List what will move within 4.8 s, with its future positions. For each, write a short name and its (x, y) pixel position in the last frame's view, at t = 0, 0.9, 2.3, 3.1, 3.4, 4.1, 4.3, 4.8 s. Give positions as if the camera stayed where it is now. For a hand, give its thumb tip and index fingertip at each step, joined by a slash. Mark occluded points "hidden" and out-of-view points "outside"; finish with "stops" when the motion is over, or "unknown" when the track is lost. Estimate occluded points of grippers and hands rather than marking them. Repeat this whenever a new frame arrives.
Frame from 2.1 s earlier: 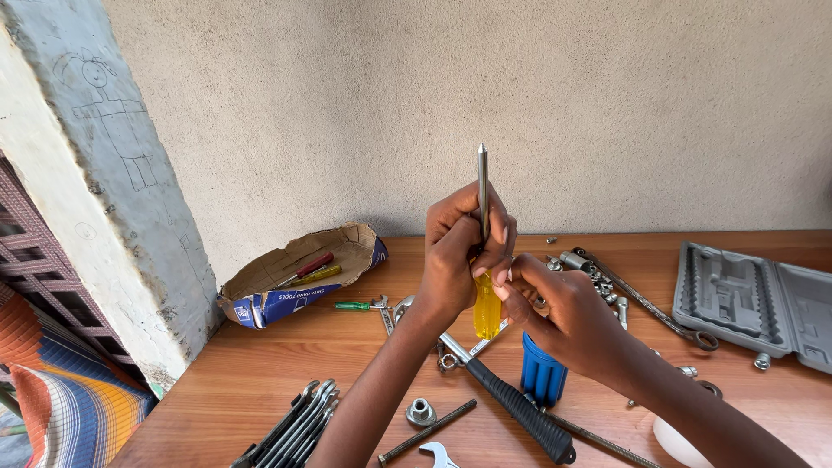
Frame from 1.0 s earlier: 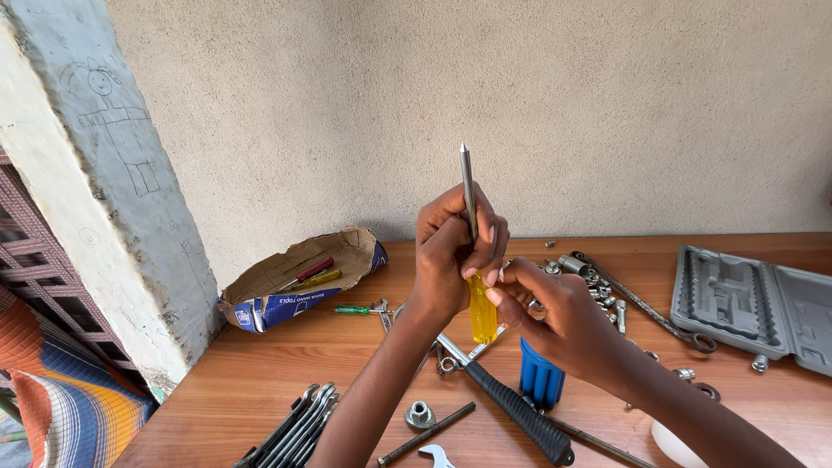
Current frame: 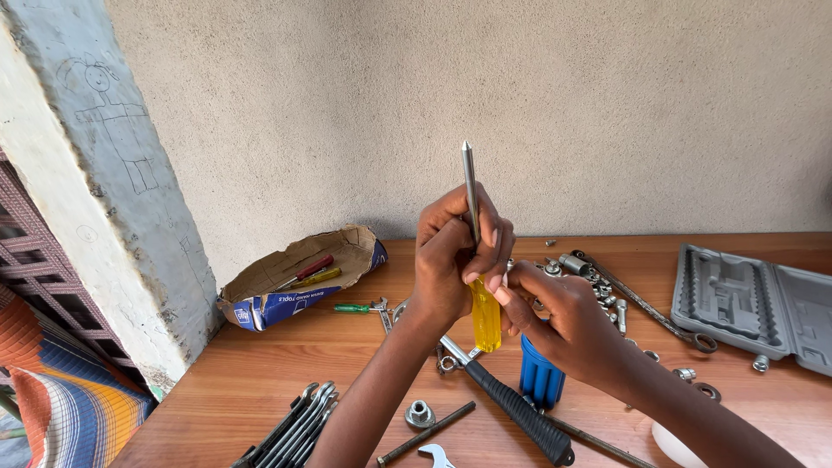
yellow-handled screwdriver: (478, 278) (470, 278) (472, 272) (463, 271) (460, 272) (470, 276) stops
left hand: (475, 234)/(486, 240) (447, 233)/(454, 238) (458, 229)/(464, 259) (448, 216)/(456, 254) (464, 215)/(463, 245) (486, 217)/(474, 252) (487, 218)/(480, 256) (471, 209)/(470, 257)
right hand: (500, 295)/(492, 285) (492, 315)/(496, 301) (496, 302)/(501, 293) (491, 314)/(495, 304) (485, 322)/(502, 322) (492, 314)/(503, 312) (492, 312)/(497, 306) (494, 311)/(493, 300)

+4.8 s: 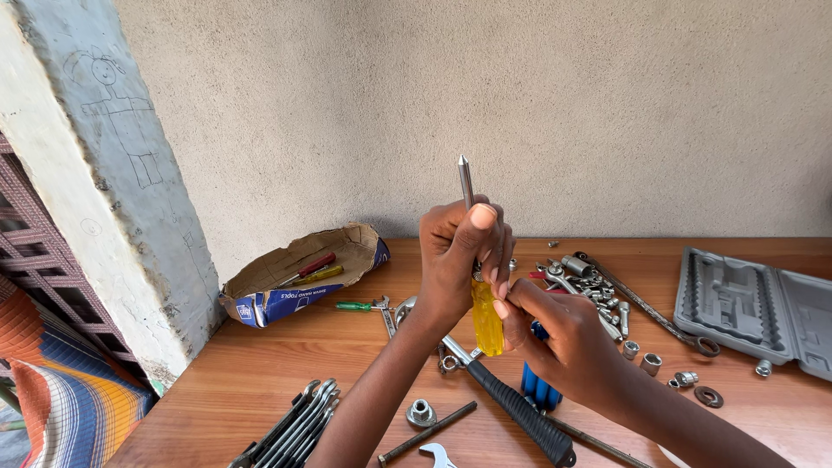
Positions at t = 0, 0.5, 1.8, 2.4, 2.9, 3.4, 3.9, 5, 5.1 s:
yellow-handled screwdriver: (478, 278) (473, 278) (468, 287) (467, 289) (472, 292) (468, 286) (466, 287) (470, 293) (468, 294)
left hand: (481, 210)/(478, 259) (464, 200)/(470, 256) (455, 214)/(468, 271) (452, 216)/(463, 277) (458, 231)/(473, 284) (450, 214)/(467, 274) (449, 222)/(470, 260) (447, 213)/(472, 265) (444, 211)/(469, 262)
right hand: (500, 313)/(500, 301) (497, 319)/(503, 313) (491, 346)/(493, 316) (493, 338)/(499, 322) (497, 323)/(485, 314) (493, 329)/(484, 313) (491, 332)/(503, 329) (488, 352)/(486, 319) (489, 348)/(486, 318)

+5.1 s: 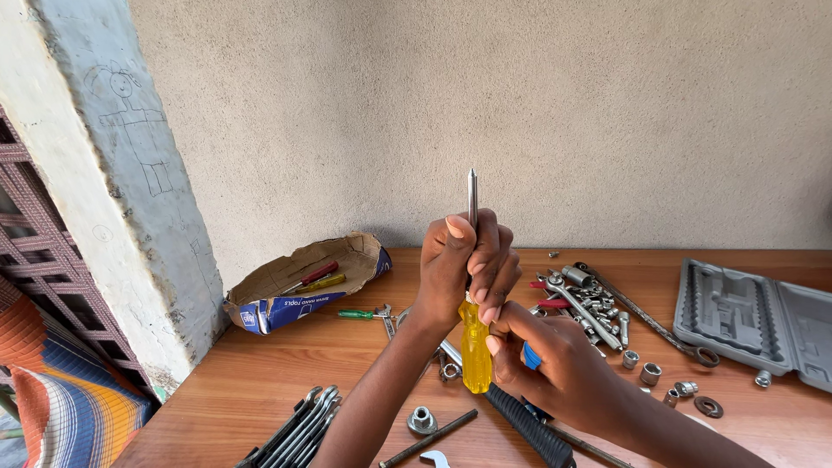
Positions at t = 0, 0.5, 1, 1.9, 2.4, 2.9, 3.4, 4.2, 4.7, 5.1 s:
yellow-handled screwdriver: (471, 300) (470, 302) (475, 309) (474, 323) (455, 322) (454, 321) (464, 325) (468, 332) (462, 321) (464, 313)
left hand: (448, 219)/(472, 269) (449, 218)/(472, 272) (450, 229)/(473, 282) (440, 247)/(472, 300) (393, 242)/(442, 298) (406, 274)/(452, 260) (437, 247)/(484, 271) (459, 245)/(494, 283) (446, 226)/(491, 262) (460, 223)/(501, 253)
right hand: (491, 354)/(488, 324) (485, 351)/(484, 328) (497, 339)/(495, 329) (495, 353)/(485, 348) (486, 370)/(495, 360) (482, 371)/(492, 361) (484, 375)/(483, 354) (488, 363)/(475, 347) (475, 374)/(481, 347) (475, 363)/(478, 331)

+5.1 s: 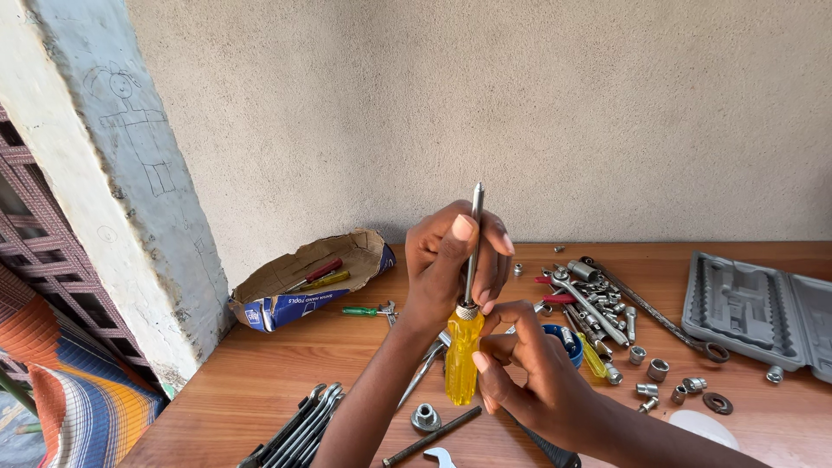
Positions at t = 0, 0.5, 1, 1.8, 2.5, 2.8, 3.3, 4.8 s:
yellow-handled screwdriver: (467, 311) (476, 282) (476, 276) (482, 279) (478, 281) (480, 283) (475, 281) (469, 288)
left hand: (461, 220)/(504, 250) (496, 205)/(515, 234) (488, 195)/(510, 221) (501, 198)/(520, 226) (488, 192)/(511, 222) (490, 194)/(513, 224) (482, 188)/(507, 222) (461, 196)/(490, 241)
right hand: (479, 360)/(482, 328) (479, 325)/(473, 293) (483, 317)/(472, 283) (487, 314)/(477, 286) (491, 313)/(475, 290) (492, 312)/(475, 286) (485, 323)/(474, 287) (487, 326)/(475, 311)

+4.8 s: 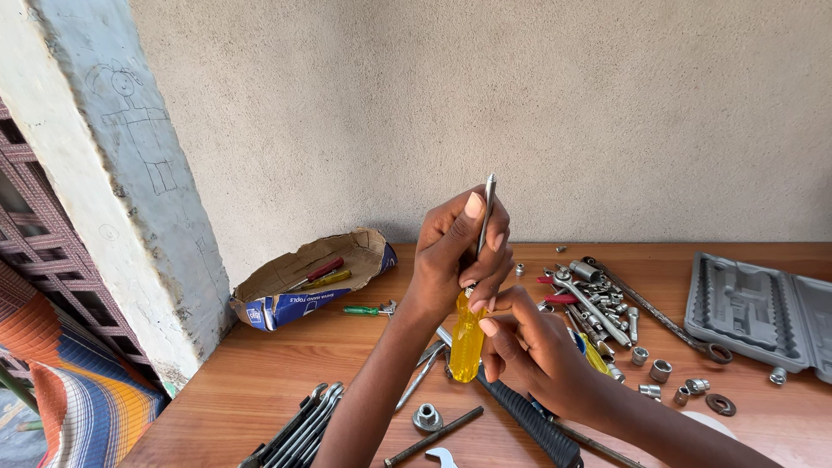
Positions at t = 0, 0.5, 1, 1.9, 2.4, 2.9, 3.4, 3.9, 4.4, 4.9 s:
left hand: (465, 198)/(493, 242) (451, 200)/(475, 242) (460, 197)/(479, 232) (471, 205)/(487, 243) (480, 199)/(489, 238) (496, 209)/(497, 247) (482, 198)/(518, 186) (484, 200)/(519, 197) (470, 191)/(506, 208) (465, 189)/(498, 206)
right hand: (490, 327)/(478, 313) (484, 337)/(479, 308) (480, 339)/(481, 318) (484, 336)/(481, 327) (483, 339)/(485, 322) (488, 336)/(488, 326) (490, 331)/(492, 327) (492, 328)/(493, 329) (479, 339)/(482, 330) (474, 344)/(483, 332)

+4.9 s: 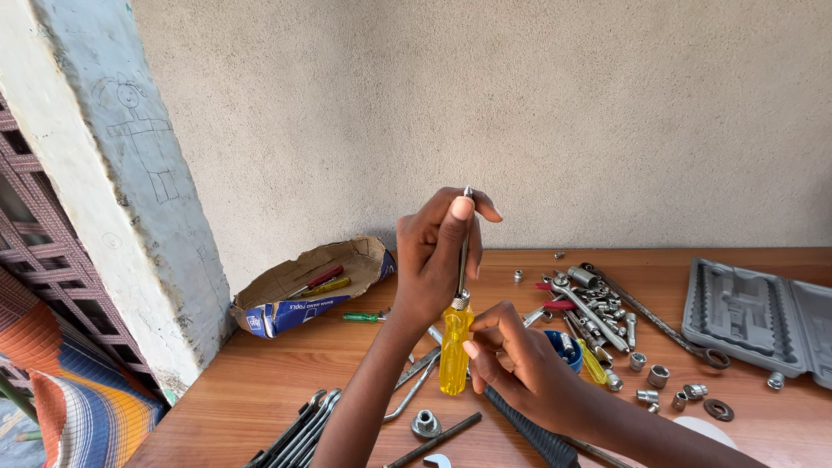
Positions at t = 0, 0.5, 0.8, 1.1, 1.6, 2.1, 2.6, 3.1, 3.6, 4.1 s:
left hand: (460, 198)/(492, 215) (471, 209)/(495, 223) (484, 214)/(508, 226) (473, 208)/(497, 225) (449, 200)/(489, 213) (462, 209)/(496, 219) (503, 224)/(532, 240) (499, 213)/(528, 235) (465, 201)/(496, 231) (456, 195)/(480, 230)

